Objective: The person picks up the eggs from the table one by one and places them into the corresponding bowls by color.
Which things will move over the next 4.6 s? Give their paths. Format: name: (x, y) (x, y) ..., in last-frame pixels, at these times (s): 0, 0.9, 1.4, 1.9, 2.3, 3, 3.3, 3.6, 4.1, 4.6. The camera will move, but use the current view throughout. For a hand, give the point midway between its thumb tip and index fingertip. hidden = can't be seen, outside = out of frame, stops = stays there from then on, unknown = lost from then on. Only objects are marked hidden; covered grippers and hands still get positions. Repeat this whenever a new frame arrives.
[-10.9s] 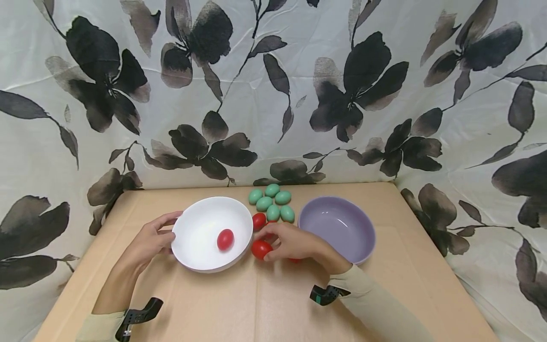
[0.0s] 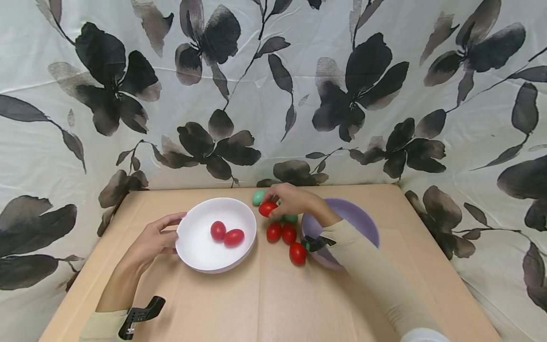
red egg: (268, 209) (257, 209) (248, 214) (234, 229) (225, 242) (230, 240) (232, 240) (234, 245) (220, 250) (220, 250)
right hand: (264, 211) (252, 212) (244, 217) (231, 231) (223, 240) (227, 242) (228, 243) (230, 247) (231, 243) (245, 229)

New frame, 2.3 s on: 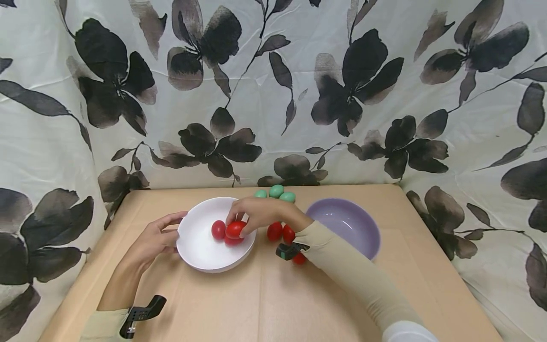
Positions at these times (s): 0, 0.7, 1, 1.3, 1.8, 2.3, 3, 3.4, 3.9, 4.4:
right hand: (231, 233) (235, 235) (235, 236) (237, 240) (238, 236) (252, 221) (269, 213) (272, 215) (270, 221) (271, 227)

